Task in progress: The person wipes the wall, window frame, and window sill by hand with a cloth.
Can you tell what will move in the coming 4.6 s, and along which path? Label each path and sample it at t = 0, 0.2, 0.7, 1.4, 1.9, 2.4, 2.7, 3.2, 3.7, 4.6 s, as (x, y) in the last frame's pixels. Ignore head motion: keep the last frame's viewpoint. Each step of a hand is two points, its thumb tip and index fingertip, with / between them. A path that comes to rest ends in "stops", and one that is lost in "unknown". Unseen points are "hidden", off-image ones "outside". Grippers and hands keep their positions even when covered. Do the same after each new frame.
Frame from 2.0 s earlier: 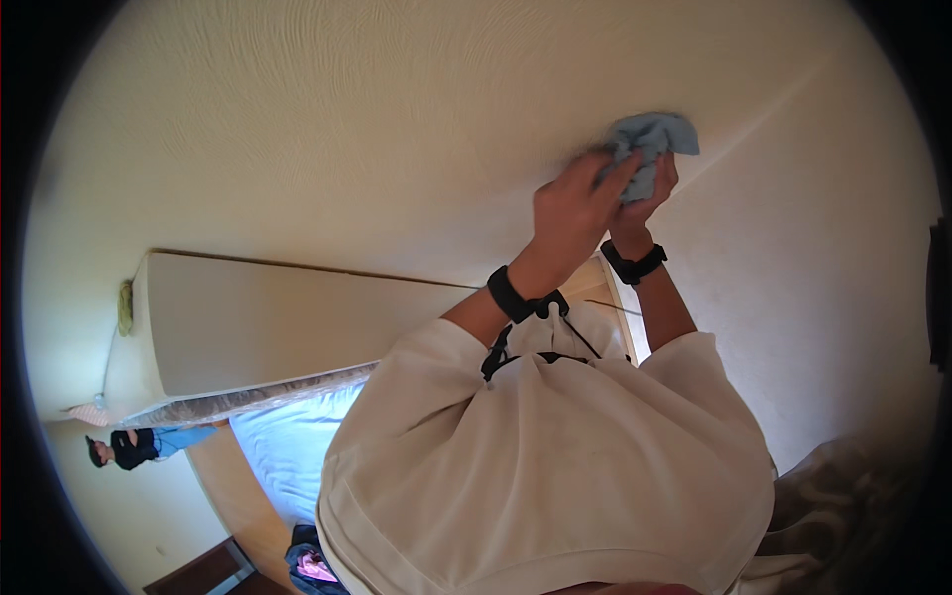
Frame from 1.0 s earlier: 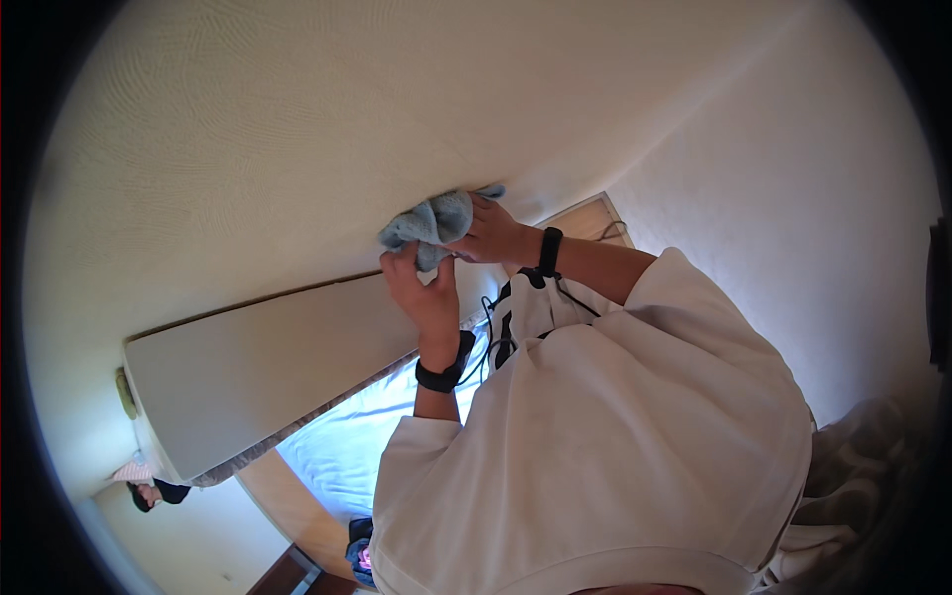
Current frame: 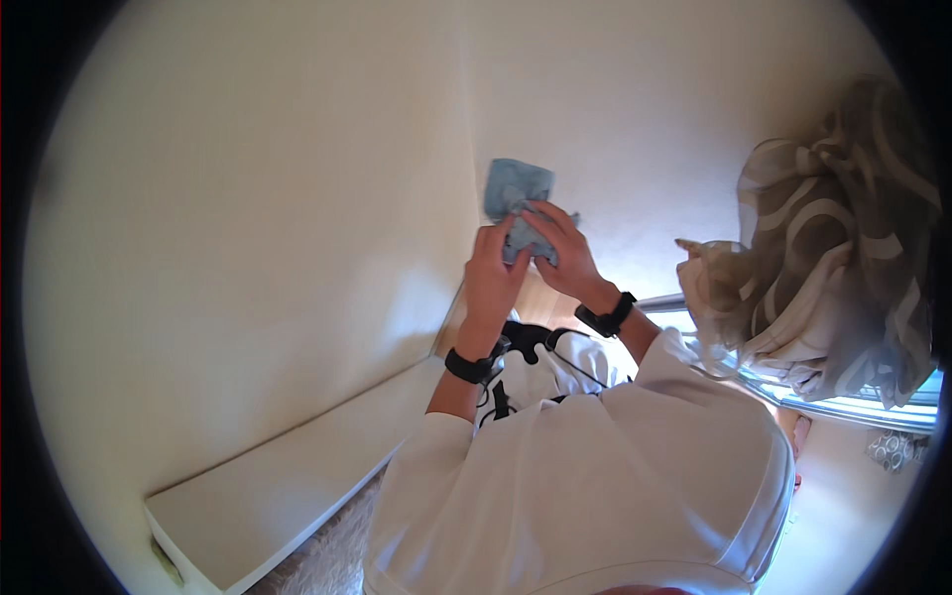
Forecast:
light blue cleaning cloth: (522, 204) (616, 156) (642, 164) (650, 151) (549, 103) (596, 168) (615, 196) (725, 244) (785, 244) (790, 308)
left hand: (526, 250)/(511, 219) (595, 215)/(592, 167) (619, 202)/(622, 161) (614, 175)/(627, 143) (532, 136)/(530, 105) (582, 186)/(585, 161) (609, 215)/(615, 195) (705, 257)/(719, 233) (766, 253)/(779, 231) (775, 313)/(786, 301)
right hand: (540, 255)/(525, 214) (602, 216)/(612, 174) (617, 197)/(636, 167) (610, 172)/(648, 152) (530, 142)/(545, 107) (589, 205)/(593, 169) (629, 243)/(634, 209) (713, 268)/(739, 245) (775, 261)/(804, 244) (774, 317)/(796, 313)

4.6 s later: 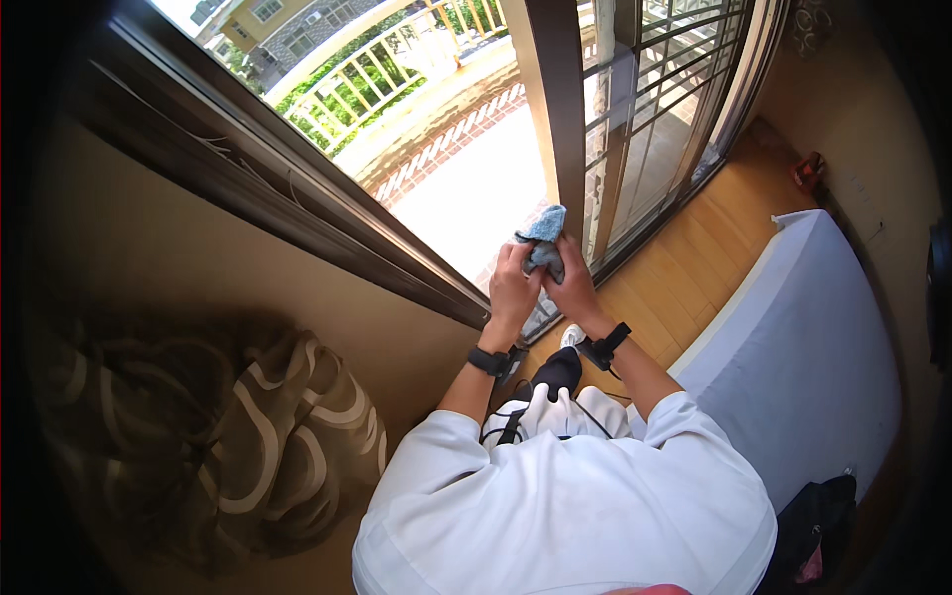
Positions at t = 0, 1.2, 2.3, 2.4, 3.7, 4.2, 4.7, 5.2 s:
light blue cleaning cloth: (541, 241) (602, 84) (637, 62) (654, 56) (626, 109) (545, 138) (554, 192) (556, 146)
left hand: (535, 268)/(528, 248) (605, 126)/(596, 96) (644, 85)/(636, 63) (657, 81)/(650, 58) (636, 129)/(618, 113) (559, 170)/(534, 144) (560, 209)/(544, 195) (558, 173)/(535, 153)
right hand: (540, 270)/(550, 233) (593, 122)/(599, 77) (651, 90)/(645, 59) (663, 87)/(659, 55) (636, 130)/(627, 99) (574, 166)/(560, 133) (581, 213)/(562, 187) (583, 168)/(568, 135)

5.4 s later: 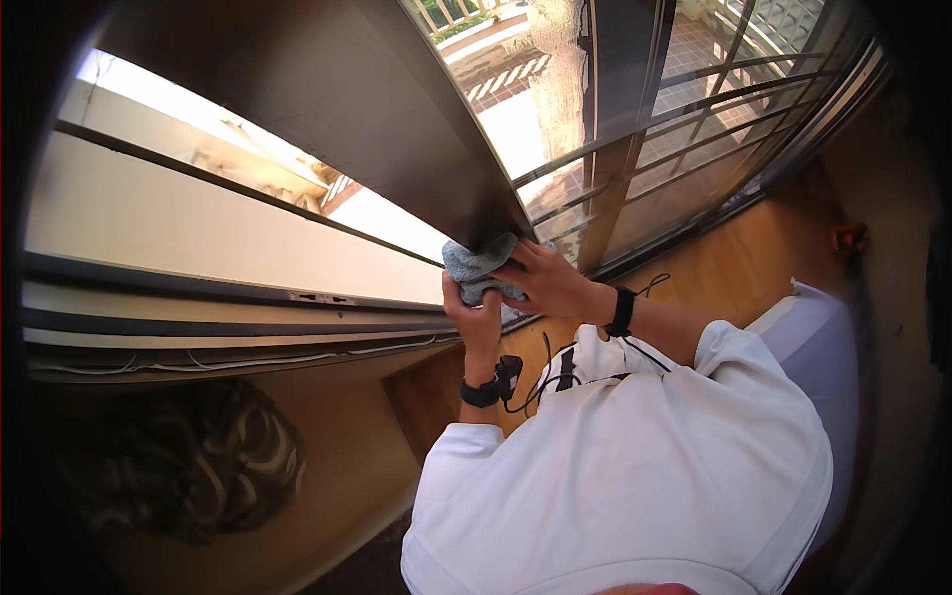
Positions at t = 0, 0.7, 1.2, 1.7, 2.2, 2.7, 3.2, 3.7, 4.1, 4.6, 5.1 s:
light blue cleaning cloth: (482, 268) (662, 128) (671, 173) (748, 112) (710, 159) (733, 70) (675, 141) (714, 145) (810, 105) (819, 94) (822, 90)
left hand: (486, 289)/(467, 268) (663, 164)/(657, 136) (669, 202)/(659, 180) (745, 144)/(747, 114) (707, 187)/(706, 161) (728, 107)/(735, 72) (675, 176)/(668, 156) (713, 168)/(708, 147) (805, 127)/(808, 106) (818, 116)/(824, 96) (820, 111)/(828, 91)
right hand: (503, 298)/(486, 270) (663, 174)/(674, 130) (676, 204)/(681, 175) (747, 144)/(759, 116) (708, 184)/(718, 161) (735, 112)/(745, 69) (688, 176)/(692, 142) (730, 172)/(730, 146) (808, 127)/(817, 100) (820, 115)/(822, 85) (821, 110)/(819, 78)

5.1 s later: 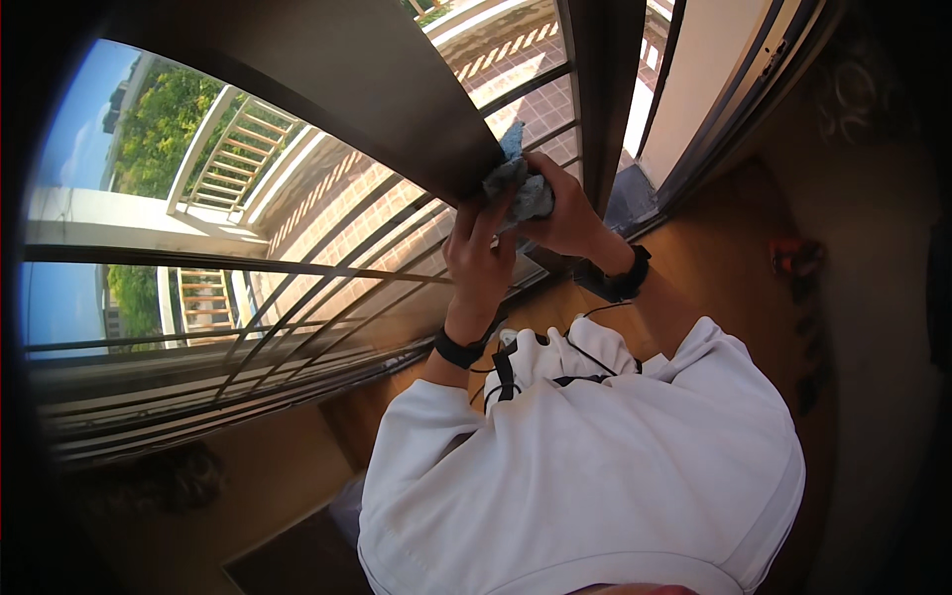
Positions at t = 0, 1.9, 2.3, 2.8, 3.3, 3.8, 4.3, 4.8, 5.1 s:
light blue cleaning cloth: (516, 181) (662, 52) (644, 94) (630, 110) (779, 92) (802, 68) (780, 92) (737, 122) (756, 148)
left hand: (508, 226)/(512, 187) (640, 105)/(657, 68) (634, 125)/(646, 88) (630, 137)/(632, 110) (761, 111)/(775, 88) (788, 76)/(797, 57) (768, 101)/(772, 85) (732, 139)/(732, 125) (746, 155)/(767, 132)
right hand: (509, 223)/(514, 156) (649, 94)/(670, 42) (638, 126)/(640, 82) (633, 143)/(635, 97) (760, 115)/(789, 90) (792, 80)/(808, 67) (772, 101)/(787, 87) (744, 138)/(749, 117) (747, 162)/(758, 143)

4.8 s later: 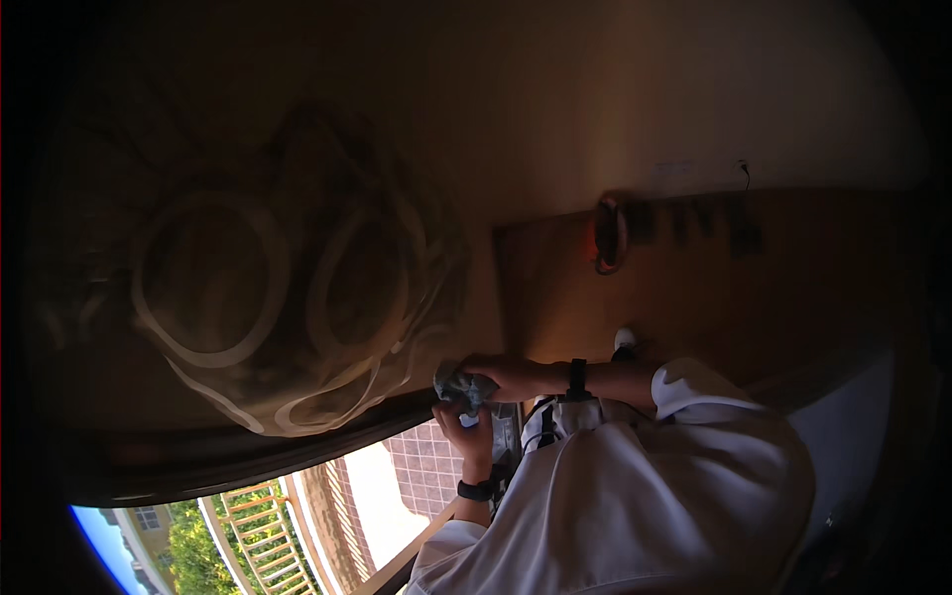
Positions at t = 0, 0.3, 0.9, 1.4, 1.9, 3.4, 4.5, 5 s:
light blue cleaning cloth: (464, 390) (500, 346) (522, 188) (497, 77) (518, 53) (629, 95) (574, 46) (558, 49)
left hand: (481, 401)/(466, 399) (505, 364)/(486, 328) (522, 220)/(518, 179) (500, 107)/(479, 78) (522, 70)/(499, 50) (629, 114)/(626, 92) (591, 51)/(571, 40) (579, 61)/(565, 39)
right hand: (485, 392)/(462, 371) (512, 362)/(495, 336) (539, 216)/(533, 178) (528, 99)/(509, 78) (527, 69)/(532, 48) (625, 124)/(637, 98) (578, 54)/(577, 22) (562, 68)/(555, 37)

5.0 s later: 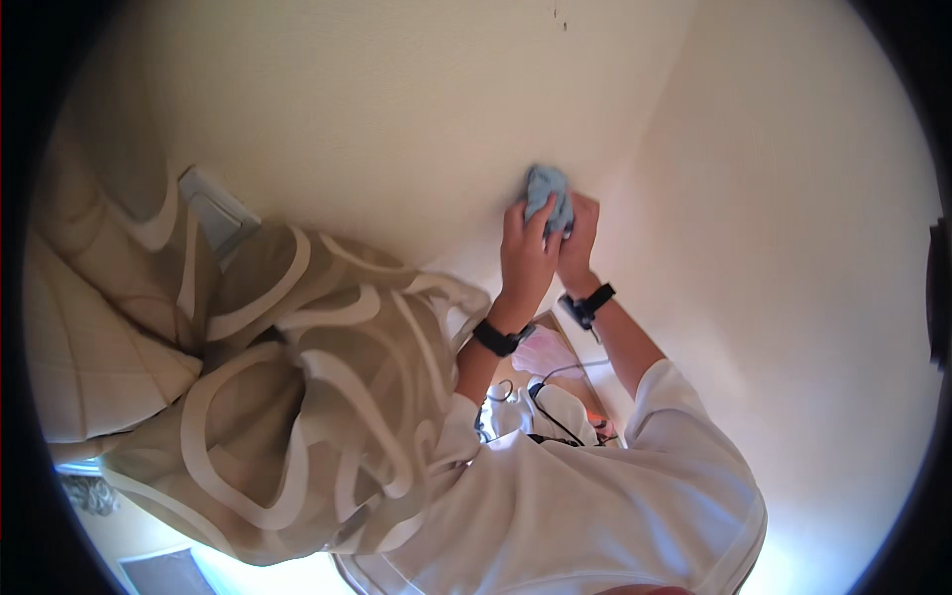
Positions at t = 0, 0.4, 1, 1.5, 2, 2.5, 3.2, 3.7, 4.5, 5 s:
light blue cleaning cloth: (547, 201) (481, 178) (515, 234) (488, 287) (463, 336) (307, 255) (320, 263) (354, 287) (186, 335) (214, 345)
left hand: (554, 228)/(548, 197) (511, 205)/(483, 177) (522, 252)/(512, 239) (514, 339)/(509, 316) (466, 340)/(452, 322) (332, 278)/(302, 258) (320, 274)/(309, 255) (350, 291)/(339, 271) (205, 346)/(180, 343) (225, 353)/(203, 348)
right hand: (546, 220)/(561, 190) (508, 198)/(501, 163) (528, 251)/(525, 225) (520, 313)/(520, 288) (477, 346)/(466, 321) (342, 281)/(317, 254) (347, 287)/(328, 263) (379, 305)/(362, 284) (209, 341)/(187, 330) (233, 346)/(216, 338)

